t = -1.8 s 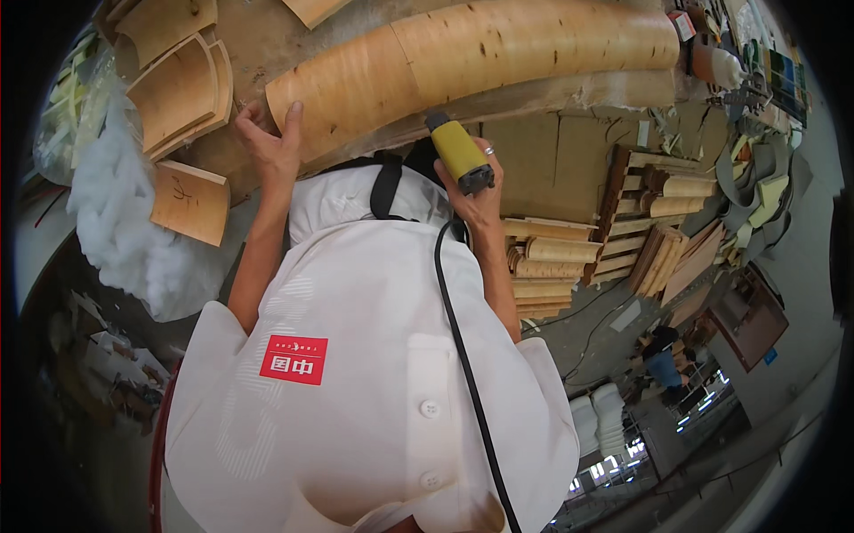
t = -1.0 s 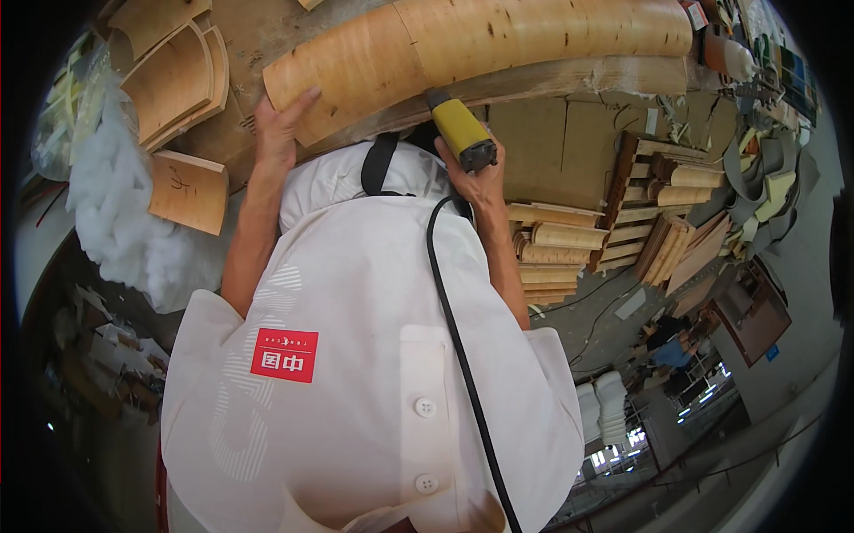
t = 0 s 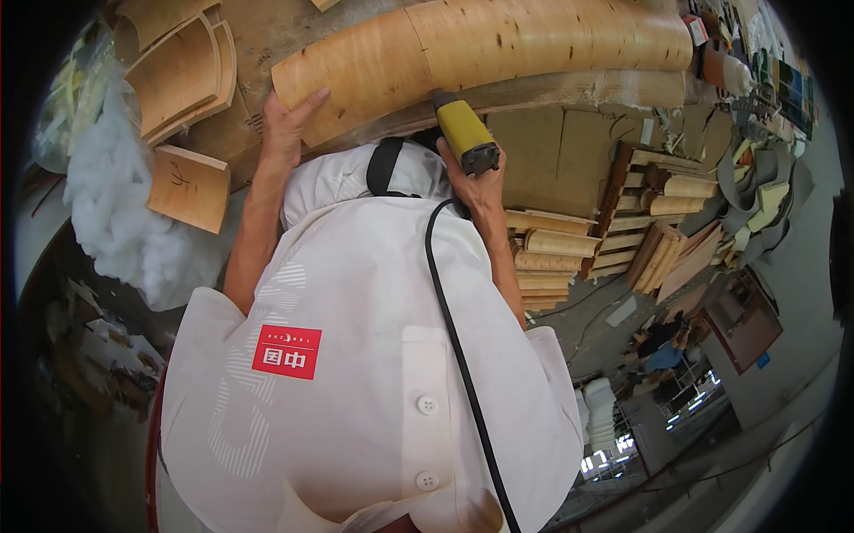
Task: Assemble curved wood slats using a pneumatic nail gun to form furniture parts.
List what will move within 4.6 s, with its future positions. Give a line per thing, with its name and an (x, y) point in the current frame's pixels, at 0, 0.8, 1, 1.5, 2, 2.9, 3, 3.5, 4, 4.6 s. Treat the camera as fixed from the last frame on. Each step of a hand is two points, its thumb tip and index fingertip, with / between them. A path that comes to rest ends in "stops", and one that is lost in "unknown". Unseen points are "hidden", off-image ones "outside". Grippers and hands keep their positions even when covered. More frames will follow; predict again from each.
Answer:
long curved plywood panel: (514, 37) (506, 36) (507, 36) (509, 33) (511, 29) (511, 29) (511, 29) (502, 20) outside outside
yellow pneumatic nail gun: (464, 131) (474, 124) (472, 122) (482, 118) (577, 161) (668, 184) (668, 185) (673, 184) (676, 175) (685, 198)
left hand: (325, 91)/(316, 71) (329, 88)/(320, 69) (329, 88)/(319, 67) (331, 87)/(319, 67) (287, 119)/(270, 116) (396, 56)/(405, 61) (416, 61)/(427, 70) (436, 36)/(440, 41) outside outside
right hand: (441, 145)/(456, 127) (448, 139)/(460, 127) (443, 135)/(458, 122) (452, 133)/(465, 126) (543, 158)/(555, 149) (651, 177)/(656, 170) (650, 181)/(658, 171) (658, 177)/(660, 171) (659, 169)/(664, 163) (673, 189)/(676, 186)

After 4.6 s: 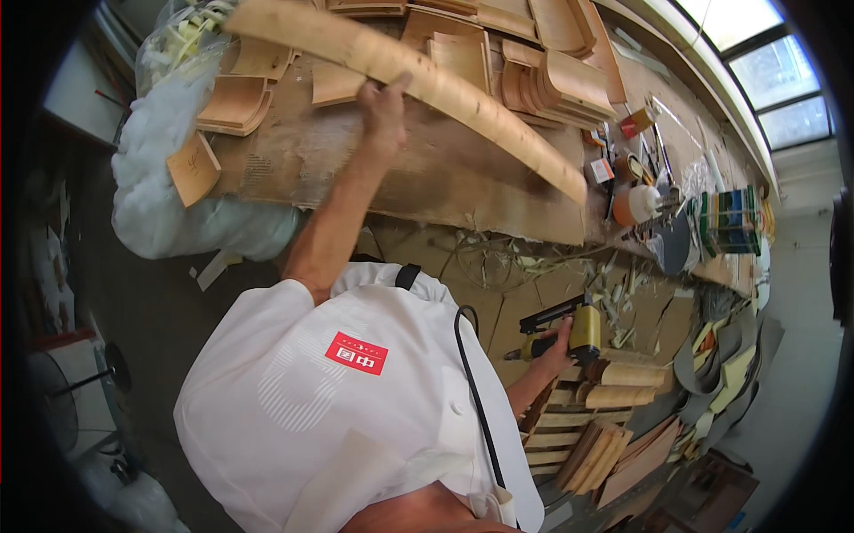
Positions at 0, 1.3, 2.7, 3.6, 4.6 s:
long curved plywood panel: (416, 77) (426, 171) (428, 159) (441, 168) (453, 128)
yellow pneumatic nail gun: (583, 329) (523, 337) (511, 263) (521, 275) (545, 278)
left hand: (406, 75)/(399, 72) (508, 165)/(486, 174) (433, 162)/(413, 134) (383, 207)/(414, 163) (406, 108)/(413, 100)
right hand: (567, 320)/(574, 320) (504, 320)/(506, 331) (496, 265)/(508, 260) (502, 271)/(511, 274) (527, 271)/(535, 274)

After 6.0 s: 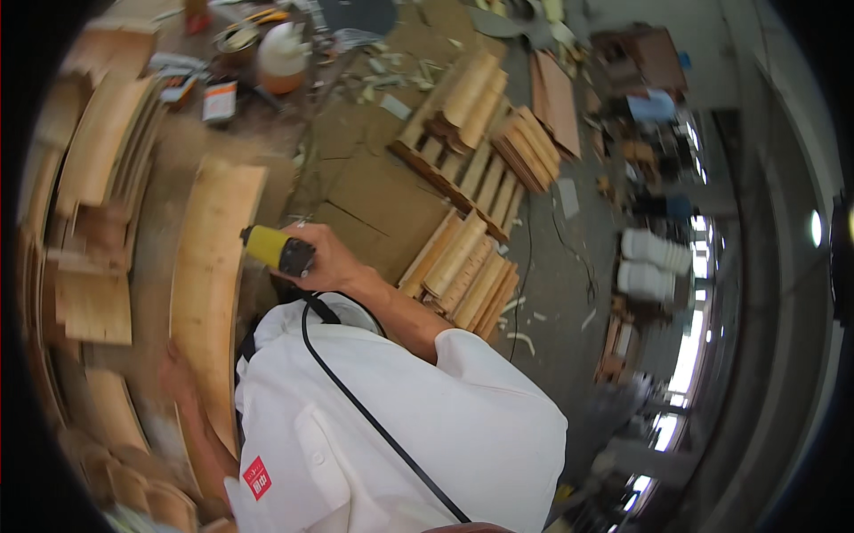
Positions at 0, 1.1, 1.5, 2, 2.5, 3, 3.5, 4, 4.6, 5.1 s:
long curved plywood panel: (207, 326) (223, 348) (224, 346) stops
yellow pneumatic nail gun: (275, 248) (290, 268) (288, 270) (282, 268) (284, 260) (284, 259) (286, 260) (280, 250) stops
left hand: (172, 342)/(169, 342) (209, 359)/(198, 364) (213, 361)/(202, 370) (214, 364)/(204, 373) (221, 370)/(208, 375) (223, 377)/(208, 373) (216, 359)/(205, 368) (217, 357)/(201, 363) stops
right hand: (275, 272)/(275, 246) (290, 292)/(291, 272) (286, 292)/(288, 274) (284, 291)/(281, 273) (285, 287)/(285, 266) (286, 286)/(287, 267) (286, 286)/(288, 268) (281, 280)/(283, 261) stops

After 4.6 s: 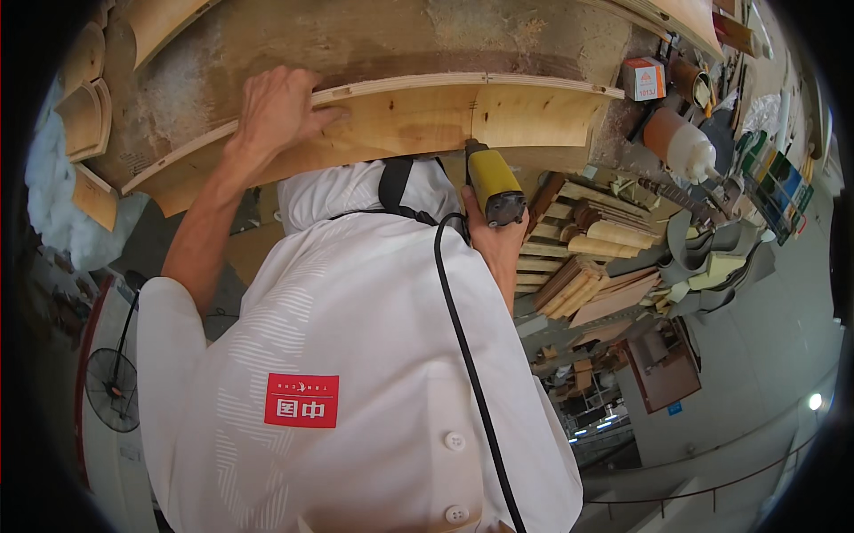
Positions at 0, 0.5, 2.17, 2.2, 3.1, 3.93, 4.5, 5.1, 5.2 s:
yellow pneumatic nail gun: (494, 180) (496, 174) (502, 153) (502, 153) (536, 186) (504, 169) (510, 170) (510, 161) (509, 159)
left hand: (338, 113)/(315, 86) (336, 113)/(315, 86) (343, 106)/(306, 92) (344, 106)/(305, 92) (341, 92)/(315, 75) (305, 151)/(324, 170) (309, 156)/(330, 172) (309, 154)/(330, 167) (307, 151)/(329, 165)
right hand: (468, 188)/(487, 175) (467, 182)/(483, 173) (471, 161)/(487, 144) (471, 159)/(488, 141) (503, 185)/(513, 179) (475, 183)/(489, 172) (477, 183)/(492, 173) (481, 177)/(493, 158) (480, 175)/(493, 157)

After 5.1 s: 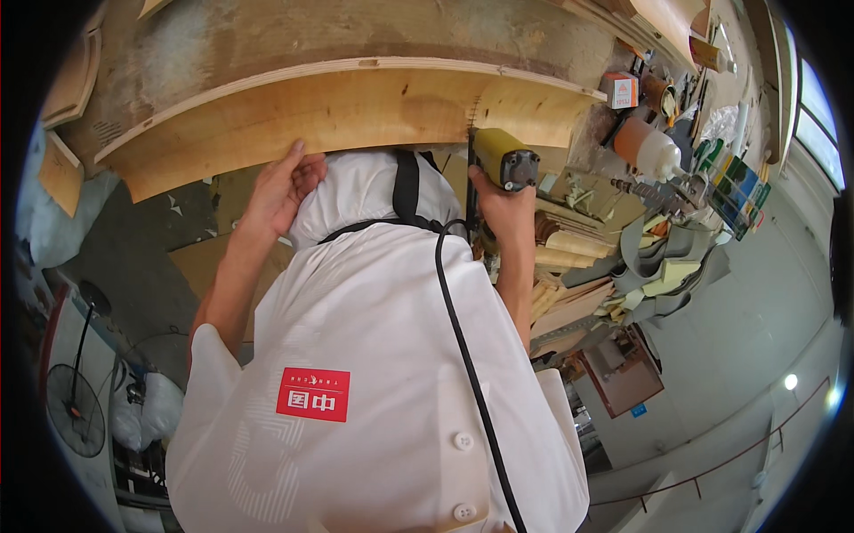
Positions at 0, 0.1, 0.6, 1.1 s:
long curved plywood panel: (347, 108) (345, 104) (354, 93) (268, 77)
yellow pneumatic nail gun: (503, 157) (503, 156) (555, 197) (592, 236)
left hand: (298, 141)/(316, 159) (297, 138)/(316, 156) (298, 130)/(309, 142) (168, 145)/(157, 128)
right hand: (476, 171)/(485, 155) (474, 169)/(486, 154) (523, 196)/(535, 187) (571, 223)/(579, 218)

